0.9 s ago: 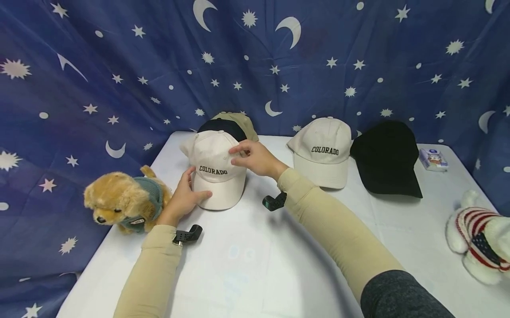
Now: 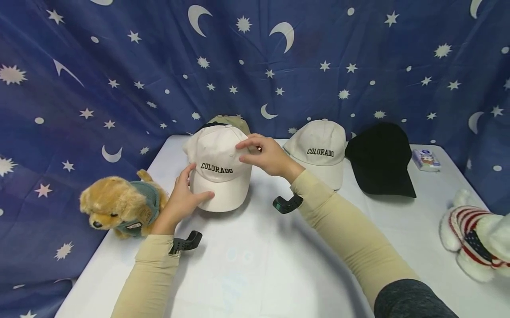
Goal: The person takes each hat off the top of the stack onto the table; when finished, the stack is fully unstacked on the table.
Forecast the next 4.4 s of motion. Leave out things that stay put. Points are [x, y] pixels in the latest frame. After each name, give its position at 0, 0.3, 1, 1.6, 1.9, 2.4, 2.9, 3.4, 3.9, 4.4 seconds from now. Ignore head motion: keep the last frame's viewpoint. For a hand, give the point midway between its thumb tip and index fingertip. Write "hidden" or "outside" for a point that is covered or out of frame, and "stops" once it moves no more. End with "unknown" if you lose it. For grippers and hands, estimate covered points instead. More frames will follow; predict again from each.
off-white COLORADO cap: [220, 167] [231, 170] [257, 175] [288, 181] [303, 182] [322, 186] [345, 199] [369, 216] [392, 230] [405, 234]
left hand: [202, 177] [213, 178] [237, 184] [263, 195] [275, 199] [291, 204] [311, 214] [334, 230] [353, 245] [368, 248]
right hand: [238, 154] [251, 153] [278, 147] [306, 148] [322, 148] [346, 153] [371, 163] [393, 177] [415, 189] [423, 191]

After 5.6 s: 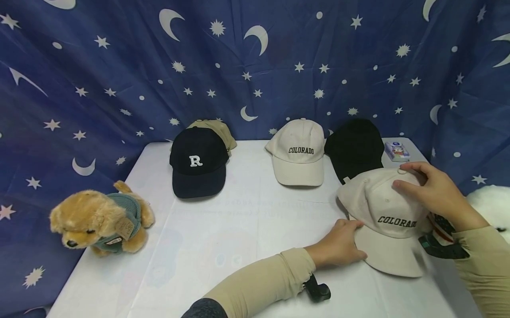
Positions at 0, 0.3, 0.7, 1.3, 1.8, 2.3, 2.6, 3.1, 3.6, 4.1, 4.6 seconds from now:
left hand: [362, 238] [364, 238] [368, 239] [365, 237] [352, 229] [332, 213] [313, 207] [278, 199] [248, 194] [215, 186] [189, 180]
right hand: [396, 175] [395, 174] [395, 173] [394, 170] [395, 167] [379, 165] [363, 165] [335, 169] [309, 172] [287, 171] [266, 166]

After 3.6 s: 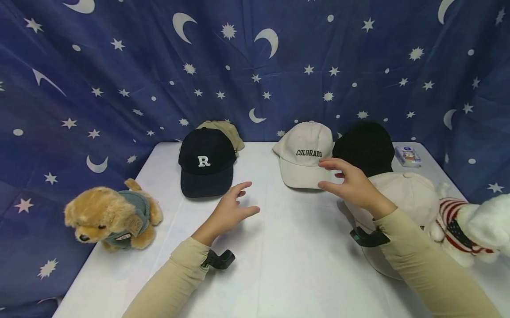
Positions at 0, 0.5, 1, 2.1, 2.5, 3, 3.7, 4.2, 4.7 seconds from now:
navy cap with white R: [206, 163] [206, 163] [206, 163] [206, 162] [205, 164] [206, 169] [207, 170] [207, 173] [216, 174]
left hand: [255, 195] [222, 186] [197, 179] [187, 175] [188, 178] [189, 181] [190, 182] unknown
right hand: [317, 175] [294, 173] [273, 168] [245, 160] [246, 161] [237, 160] [222, 154] [227, 158] [230, 154]

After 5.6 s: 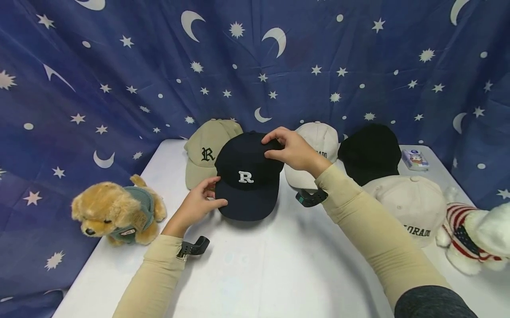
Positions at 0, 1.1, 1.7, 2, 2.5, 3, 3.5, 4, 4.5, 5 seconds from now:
navy cap with white R: [248, 177] [277, 187] [294, 197] [303, 202] [314, 213] [318, 219] [321, 223] [323, 224] [326, 222] [327, 219]
left hand: [223, 189] [250, 203] [268, 211] [275, 217] [285, 226] [289, 233] [291, 236] [293, 237] [296, 237] [298, 233]
right hand: [264, 149] [294, 159] [313, 167] [322, 173] [335, 182] [340, 189] [343, 193] [344, 194] [348, 191] [347, 187]

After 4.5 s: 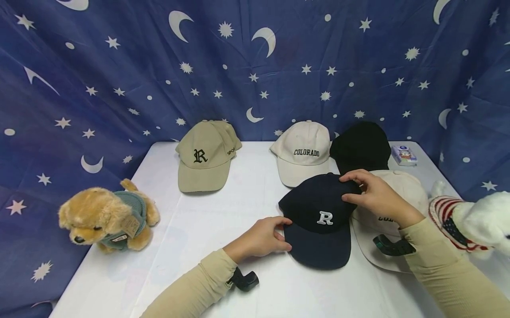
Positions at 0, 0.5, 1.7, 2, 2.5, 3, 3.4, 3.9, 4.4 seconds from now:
navy cap with white R: [320, 220] [320, 217] [321, 208] stops
left hand: [291, 236] [292, 232] [297, 231] [298, 229] [290, 222] [261, 203] [230, 191] [206, 182] [194, 178]
right hand: [340, 189] [339, 185] [336, 175] [337, 174] [339, 172] [329, 164] [302, 168] [270, 177] [254, 176]

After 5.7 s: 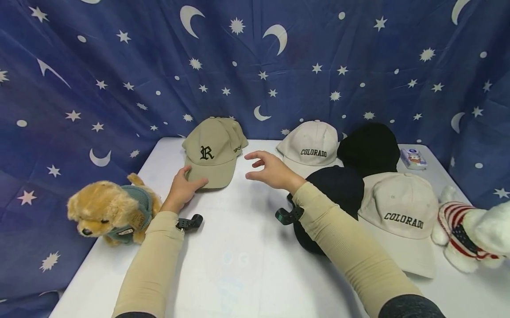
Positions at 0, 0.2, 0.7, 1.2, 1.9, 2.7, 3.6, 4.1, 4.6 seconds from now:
khaki cap with black gothic R: [210, 153] [210, 153] [210, 154] [212, 155] [213, 158] [217, 163] [223, 168] [228, 174] [237, 179]
left hand: [196, 172] [196, 172] [195, 173] [196, 174] [198, 177] [197, 176] [201, 184] [205, 187] [210, 193]
right hand: [245, 167] [245, 167] [241, 160] [237, 146] [235, 140] [233, 146] [244, 143] [242, 144] [247, 144]

